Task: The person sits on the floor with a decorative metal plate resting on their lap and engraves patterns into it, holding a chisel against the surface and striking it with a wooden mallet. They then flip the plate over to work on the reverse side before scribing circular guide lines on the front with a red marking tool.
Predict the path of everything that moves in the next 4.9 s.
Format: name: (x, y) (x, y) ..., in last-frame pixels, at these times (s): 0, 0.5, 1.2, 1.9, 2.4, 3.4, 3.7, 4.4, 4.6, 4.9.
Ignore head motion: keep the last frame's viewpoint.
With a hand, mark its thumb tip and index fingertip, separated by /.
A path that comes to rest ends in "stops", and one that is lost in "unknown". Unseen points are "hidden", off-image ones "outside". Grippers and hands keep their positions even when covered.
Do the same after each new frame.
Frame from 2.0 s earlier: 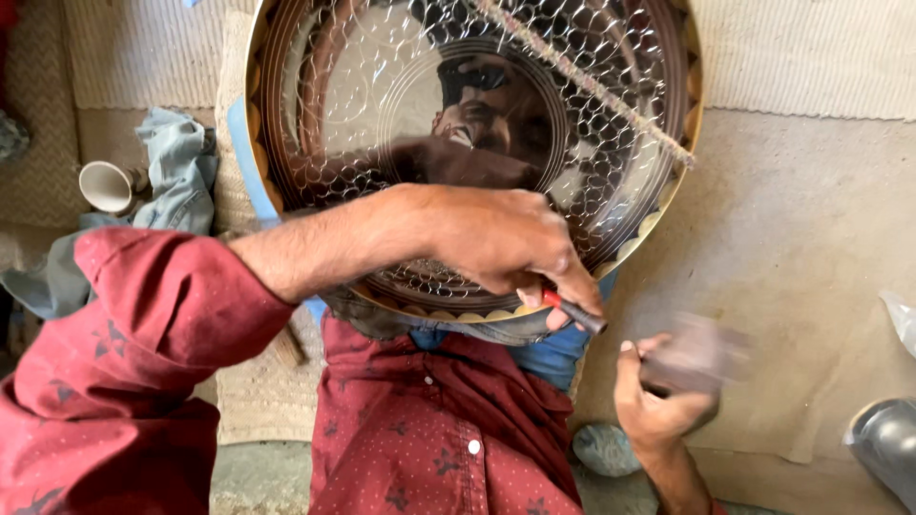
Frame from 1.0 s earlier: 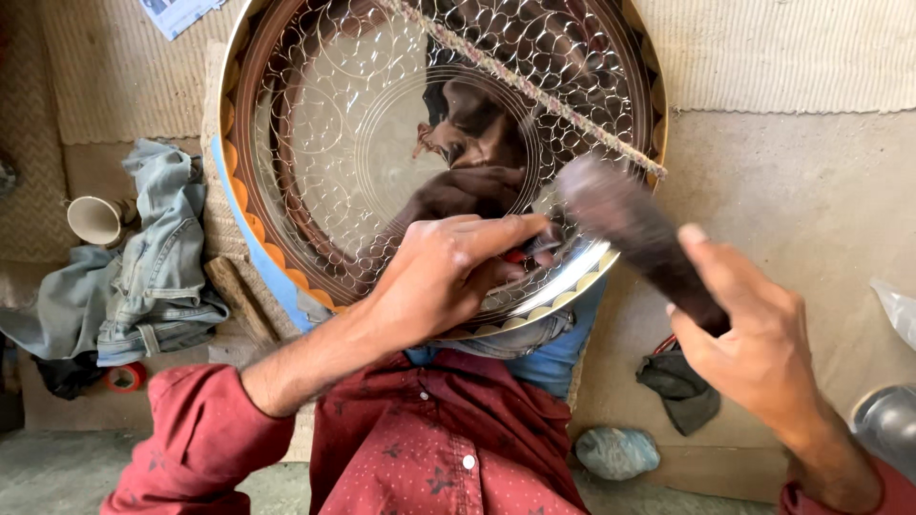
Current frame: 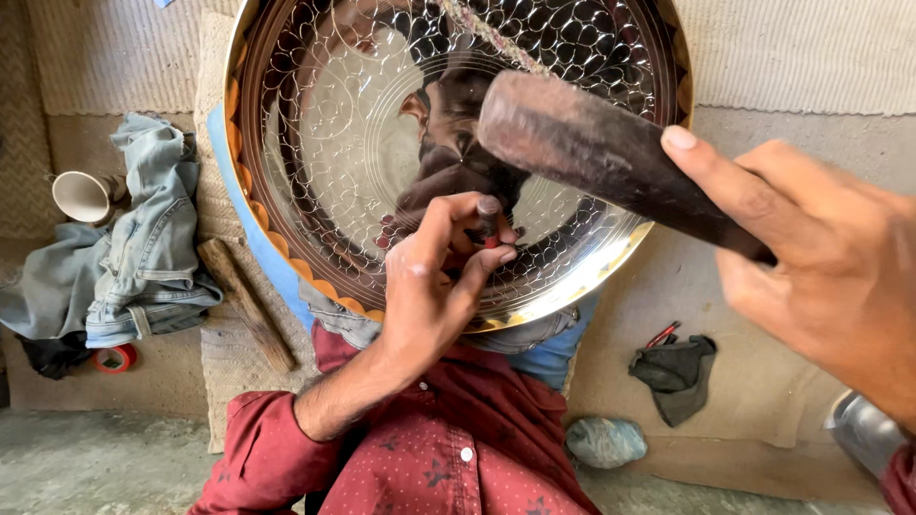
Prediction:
small chisel with red band: (488, 226) (528, 236) (571, 298) (541, 246) (497, 229) (545, 242) (563, 267) (578, 293) (559, 264) (558, 282)
dark wooden mallet: (618, 160) (655, 186) (659, 329) (781, 191) (606, 187) (703, 173) (654, 272) (692, 353) (674, 341) (681, 328)
left hand: (499, 248)/(484, 206) (509, 255)/(530, 205) (514, 292)/(611, 283) (509, 266)/(554, 218) (500, 257)/(495, 207) (524, 266)/(561, 214) (531, 285)/(585, 242) (543, 307)/(610, 301) (532, 290)/(587, 239) (532, 298)/(595, 253)
right hand: (733, 236)/(678, 125) (697, 284)/(677, 184) (631, 340)/(680, 320) (671, 290)/(738, 209) (693, 270)/(639, 168) (689, 286)/(707, 185) (664, 331)/(719, 250) (622, 362)/(712, 352) (624, 358)/(706, 342) (634, 354)/(712, 333)

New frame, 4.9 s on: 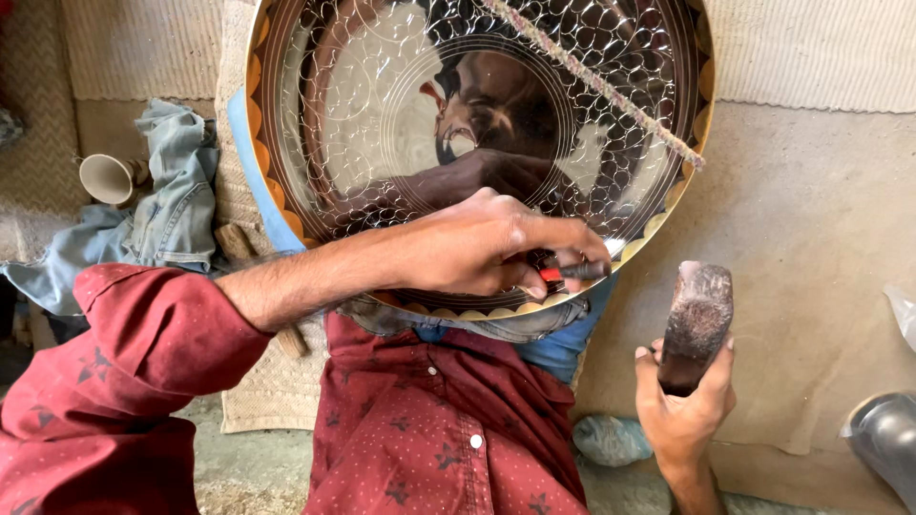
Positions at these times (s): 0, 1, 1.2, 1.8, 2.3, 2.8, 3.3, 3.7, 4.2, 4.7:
small chisel with red band: (571, 272) (573, 289) (569, 274) (524, 224) (503, 214) (535, 226) (560, 243) (576, 277) (571, 325) (561, 337)
dark wooden mallet: (696, 326) (674, 323) (711, 301) (707, 166) (617, 193) (846, 167) (716, 215) (709, 290) (769, 419) (641, 372)
left hand: (544, 288)/(609, 243) (531, 293)/(612, 267) (537, 291)/(598, 249) (516, 255)/(533, 192) (516, 249)/(500, 191) (532, 260)/(537, 198) (549, 276)/(577, 210) (549, 296)/(608, 248) (529, 329)/(603, 327) (518, 338)/(598, 352)
right hand: (645, 351)/(728, 331) (667, 353)/(740, 335) (656, 345)/(710, 301) (714, 275)/(727, 160) (715, 269)/(660, 159) (731, 262)/(803, 202) (684, 314)/(742, 203) (657, 349)/(725, 277) (655, 368)/(738, 369) (637, 371)/(685, 371)

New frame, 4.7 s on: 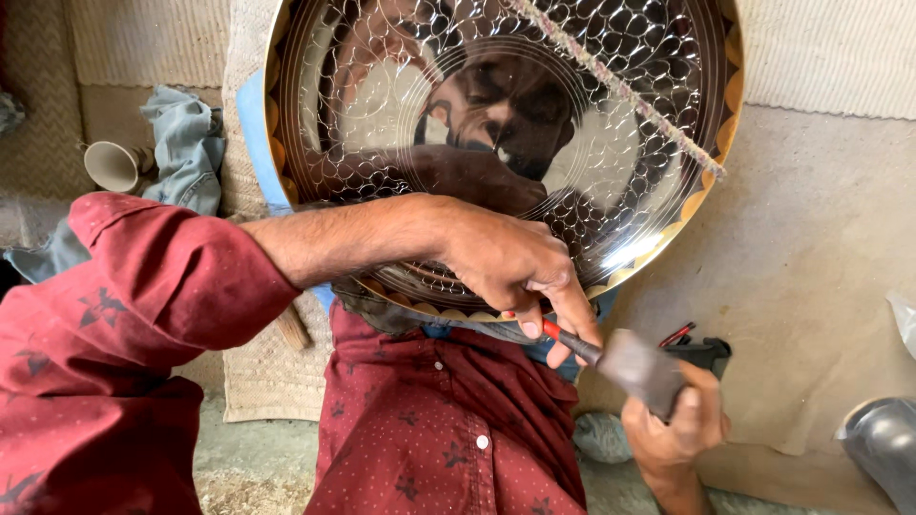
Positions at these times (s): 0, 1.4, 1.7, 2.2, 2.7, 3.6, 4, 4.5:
small chisel with red band: (568, 340) (563, 321) (569, 300) (560, 266) (528, 239) (542, 235) (545, 231) (554, 235)
dark wooden mallet: (644, 375) (638, 348) (665, 347) (685, 291) (641, 240) (654, 225) (688, 197) (712, 188)
left hand: (525, 340)/(605, 357) (524, 331)/(599, 318) (541, 311)/(611, 292) (536, 288)/(585, 240) (524, 263)/(532, 204) (537, 264)/(548, 203) (539, 265)/(549, 204) (545, 267)/(561, 211)
right hand: (640, 374)/(688, 376) (629, 371)/(665, 358) (633, 365)/(688, 338) (677, 348)/(735, 281) (714, 314)/(691, 206) (737, 297)/(719, 175) (736, 299)/(710, 187) (725, 305)/(734, 186)

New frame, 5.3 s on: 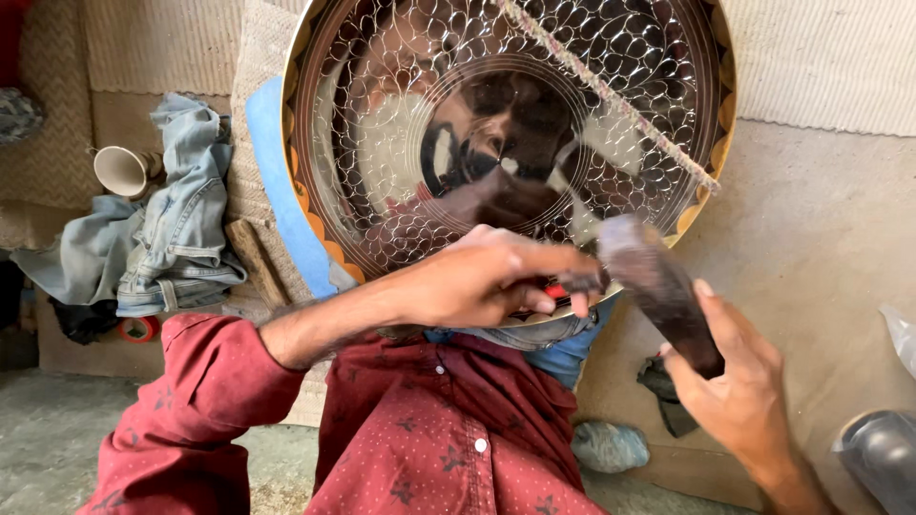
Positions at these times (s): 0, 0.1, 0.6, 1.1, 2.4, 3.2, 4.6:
engraved metal plate with gold rim: (508, 122) (508, 122) (508, 122) (516, 123) (511, 149) outside outside
small chisel with red band: (570, 286) (542, 225) (180, 42) outside (334, 164) (209, 87) outside
dark wooden mallet: (658, 293) (723, 291) (598, 343) (592, 360) hidden hidden hidden
left hand: (553, 293)/(610, 261) (536, 254)/(572, 214) (201, 38)/outside outside (362, 150)/(366, 151) (241, 44)/(232, 40) outside
right hand: (669, 342)/(722, 282) (664, 340)/(742, 292) (609, 301)/(650, 265) (676, 128)/(678, 124) (632, 256)/(633, 218) (688, 89)/(713, 26) outside

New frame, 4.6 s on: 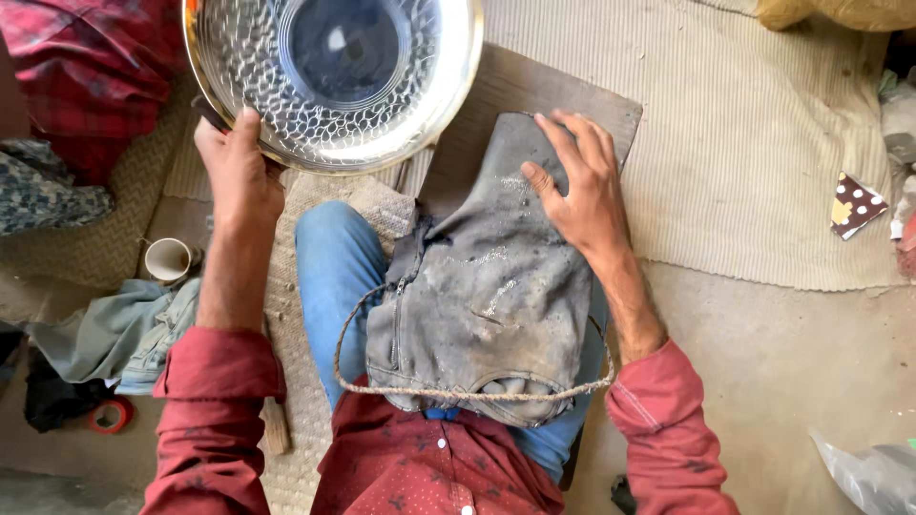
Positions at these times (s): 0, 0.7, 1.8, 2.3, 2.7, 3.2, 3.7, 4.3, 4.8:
engraved metal plate with gold rim: (336, 51) (326, 82) (305, 62) stops
small chisel with red band: (212, 116) (325, 148) (262, 121) (210, 45) (278, 108) (341, 167) stops
left hand: (250, 100)/(246, 88) (301, 102)/(288, 77) (274, 100)/(262, 77) (210, 3)/outside (332, 118)/(347, 111) (329, 163)/(339, 124) (330, 169)/(330, 109) (329, 166)/(330, 106) (328, 164)/(330, 100)
right hand: (521, 168)/(540, 116) (529, 171)/(555, 124) (530, 169)/(553, 125) (532, 165)/(556, 124) (529, 160)/(553, 118) (543, 156)/(566, 119) (668, 201)/(654, 208) (586, 249)/(595, 238) (581, 254)/(592, 244)

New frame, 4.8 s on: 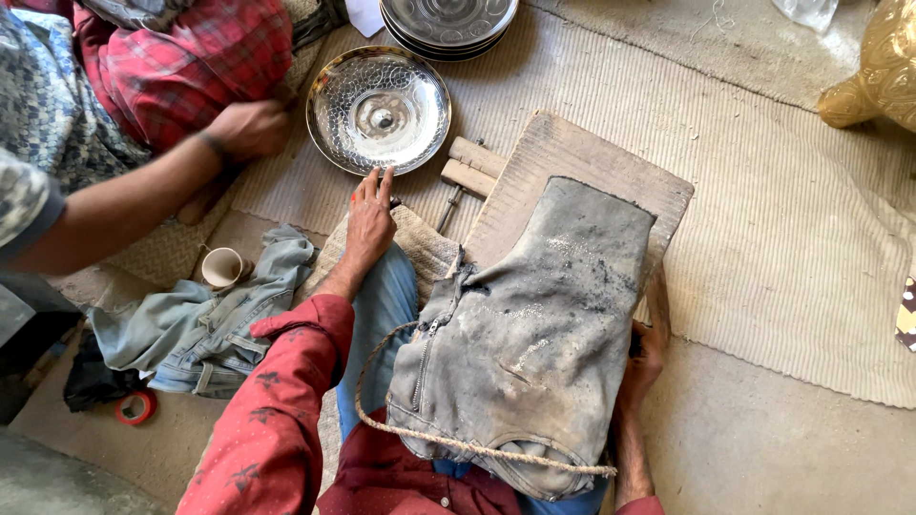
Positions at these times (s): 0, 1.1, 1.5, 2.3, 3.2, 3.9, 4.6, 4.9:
small chisel with red band: (392, 202) (396, 104) hidden hidden hidden hidden hidden hidden
metal plate with circle outlines: hidden (425, 4) (547, 26) (554, 290) (516, 307) (664, 383) (624, 369) (605, 395)
dark grey wiping cloth: hidden hidden hidden hidden outside (687, 452) (593, 446) (720, 332)
left hand: (381, 201)/(393, 144) (435, 69)/(394, 65) (559, 135)/(464, 15) (434, 301)/(472, 270) (378, 296)/(416, 289) (570, 425)/(596, 341) (512, 381)/(549, 333) (517, 395)/(550, 345)
right hand: (615, 323)/(628, 314) (614, 322)/(626, 312) (616, 319)/(628, 308) (640, 401)/(668, 375) outside (658, 485)/(683, 467) (554, 475)/(555, 450) (658, 326)/(668, 324)

